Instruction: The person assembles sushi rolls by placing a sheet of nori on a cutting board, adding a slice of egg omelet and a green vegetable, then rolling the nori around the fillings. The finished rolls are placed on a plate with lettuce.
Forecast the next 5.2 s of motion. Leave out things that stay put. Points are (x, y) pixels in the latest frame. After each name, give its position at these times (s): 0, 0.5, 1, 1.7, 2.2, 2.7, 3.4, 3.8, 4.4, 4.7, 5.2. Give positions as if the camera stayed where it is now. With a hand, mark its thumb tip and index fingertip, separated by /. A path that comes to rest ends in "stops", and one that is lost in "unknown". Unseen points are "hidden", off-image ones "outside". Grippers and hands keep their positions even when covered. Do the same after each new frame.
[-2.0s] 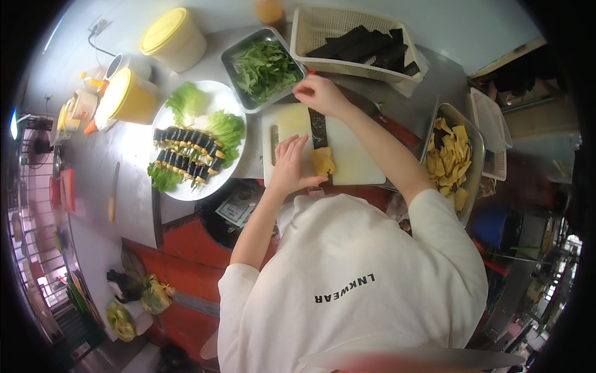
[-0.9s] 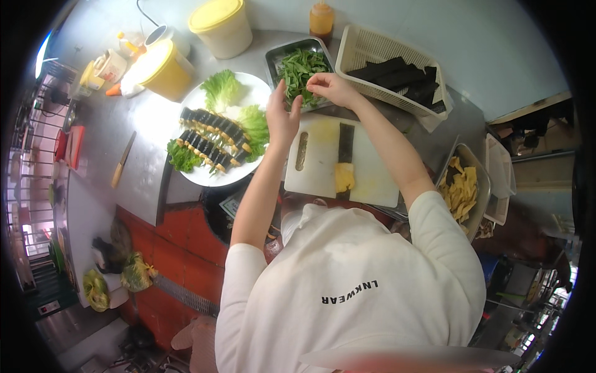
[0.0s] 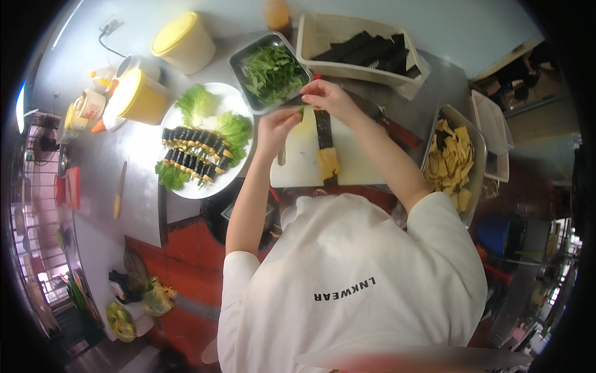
dark nori strip: (325, 136) (325, 136) (325, 138) (325, 134) (325, 133) (325, 131) (325, 128) (324, 126) (322, 123) stops
green vegetable leaf: (303, 110) (327, 164) (329, 163) hidden hidden hidden hidden hidden hidden hidden hidden
left hand: (296, 120)/(297, 116) (320, 169)/(322, 163) (326, 178)/(325, 167) (322, 169)/(325, 157) (321, 161)/(324, 150) (322, 162)/(326, 152) (321, 156)/(324, 147) (320, 149)/(324, 139) (320, 141)/(321, 132) (319, 138)/(320, 131) (318, 134)/(319, 126)
right hand: (305, 101)/(304, 98) (340, 189)/(337, 182) (336, 173)/(335, 170) (331, 165)/(329, 155) (335, 159)/(330, 151) (334, 158)/(330, 148) (334, 152)/(332, 144) (334, 151)/(330, 142) (330, 144)/(327, 135) (328, 137)/(324, 128) (328, 129)/(324, 122)

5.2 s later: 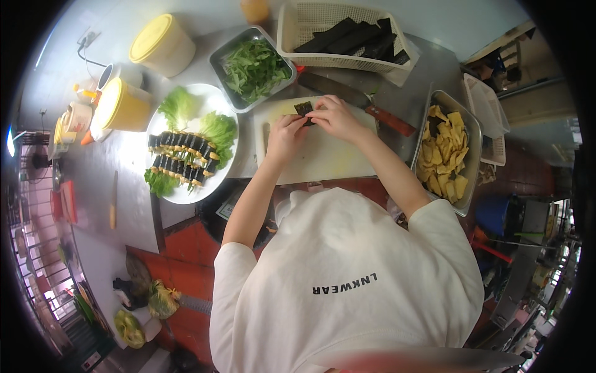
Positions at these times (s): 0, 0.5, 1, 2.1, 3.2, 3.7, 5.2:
dark nori strip: (305, 112) (306, 111) (302, 108) (154, 164) stops
bunch of dark nori strips: hidden hidden hidden hidden (364, 49) (363, 49) (320, 114)
left hand: (305, 127)/(305, 119) (304, 119)/(302, 111) (298, 109)/(295, 100) (147, 157)/(137, 162) (299, 157)/(293, 144) (299, 158)/(294, 146) (295, 107)/(308, 100)
right hand: (315, 121)/(311, 115) (314, 117)/(310, 112) (312, 116)/(306, 106) (420, 116)/(421, 109) (381, 62)/(361, 54) (371, 61)/(363, 54) (320, 113)/(310, 110)

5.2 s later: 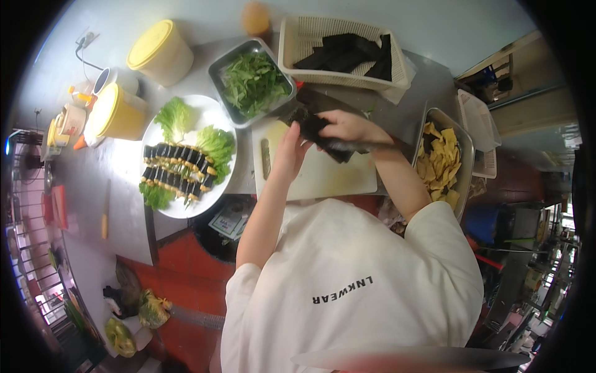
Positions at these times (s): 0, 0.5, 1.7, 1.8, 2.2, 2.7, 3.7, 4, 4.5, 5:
bunch of dark nori strips: (319, 131) (315, 166) (301, 153) (302, 153) (299, 153) (303, 164) (309, 156) (308, 156) (304, 153) (303, 153)
left hand: (294, 125)/(306, 117) (302, 138)/(311, 134) (303, 156)/(295, 134) (300, 157)/(294, 134) (292, 156)/(293, 139) (291, 144)/(294, 137) (310, 152)/(299, 129) (313, 156)/(302, 126) (298, 141)/(302, 128) (298, 138)/(299, 125)
right hand: (319, 131)/(309, 127) (310, 164)/(300, 157) (305, 135)/(298, 119) (308, 138)/(301, 119) (316, 134)/(308, 116) (343, 138)/(325, 140) (306, 139)/(300, 133) (304, 150)/(297, 137) (321, 126)/(317, 120) (329, 128)/(329, 125)

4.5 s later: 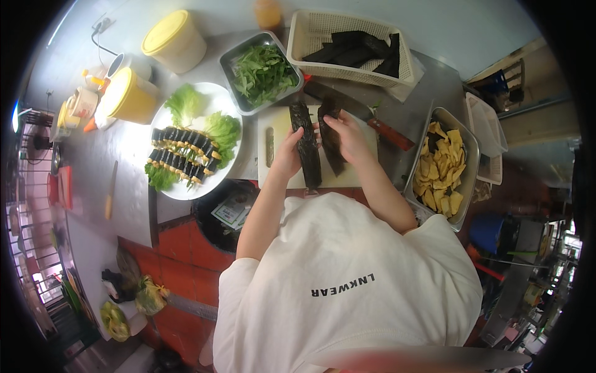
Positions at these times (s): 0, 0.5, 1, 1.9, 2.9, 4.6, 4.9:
bunch of dark nori strips: (308, 143) (307, 142) (313, 144) (309, 145) (299, 142) (314, 135) (325, 129)
left hand: (303, 131)/(308, 119) (303, 127)/(305, 115) (308, 130)/(311, 121) (300, 126)/(313, 125) (285, 124)/(305, 122) (314, 139)/(292, 109) (320, 152)/(300, 106)
right hand: (327, 117)/(323, 111) (334, 119)/(335, 116) (327, 119)/(327, 117) (309, 144)/(307, 128) (315, 165)/(309, 147) (321, 150)/(320, 135) (321, 138)/(317, 128)

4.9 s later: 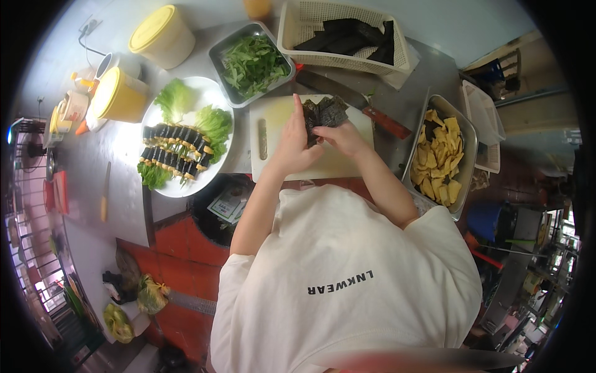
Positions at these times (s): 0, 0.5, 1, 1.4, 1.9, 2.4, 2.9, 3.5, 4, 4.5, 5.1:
bunch of dark nori strips: (319, 119) (309, 131) (306, 137) (304, 138) (305, 128) stops
yellow egg omelet slice: hidden hidden hidden (457, 128) (452, 129) (437, 108) (304, 143) stops
left hand: (315, 143)/(293, 96) (304, 133)/(300, 115) (313, 168)/(290, 139) (304, 163)/(298, 131) (304, 166)/(296, 122) (305, 167)/(294, 115) (314, 167)/(292, 111) (305, 148)/(305, 139) (308, 150)/(311, 135) (312, 151)/(314, 136) (314, 150)/(314, 136)
right hand: (315, 128)/(310, 118) (309, 109)/(307, 104) (299, 115)/(302, 99) (298, 108)/(297, 79) (449, 138)/(455, 137) (441, 107)/(443, 104) (305, 141)/(309, 133) (313, 137)/(318, 131) (264, 86)/(264, 80) (255, 72)/(253, 63) (235, 77)/(232, 72)

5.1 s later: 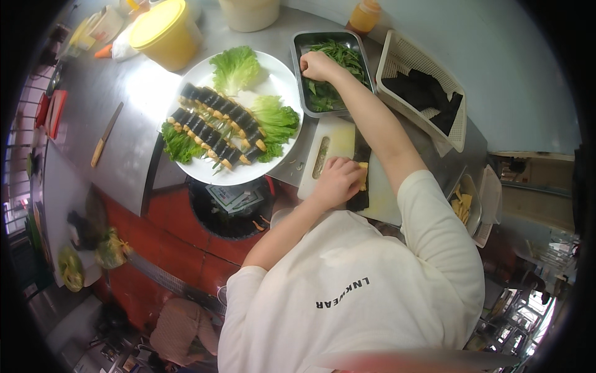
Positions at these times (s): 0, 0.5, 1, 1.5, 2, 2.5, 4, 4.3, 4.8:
green vegetable leaf: (304, 75) (337, 89) (354, 174) (354, 169) hidden hidden hidden hidden hidden
left hand: (358, 184)/(365, 172) (357, 185)/(364, 167) (351, 185)/(351, 171) (348, 170)/(348, 167) (350, 175)/(354, 169) (348, 175)/(353, 171) (348, 171)/(350, 162) (350, 170)/(355, 162) (347, 171)/(353, 155)
right hand: (303, 75)/(302, 68) (333, 79)/(334, 77) (365, 171)/(365, 170) (358, 172)/(358, 165) (353, 174)/(356, 170) (364, 186)/(366, 175) (354, 179)/(356, 170) (355, 171)/(357, 164) (355, 171)/(354, 164)

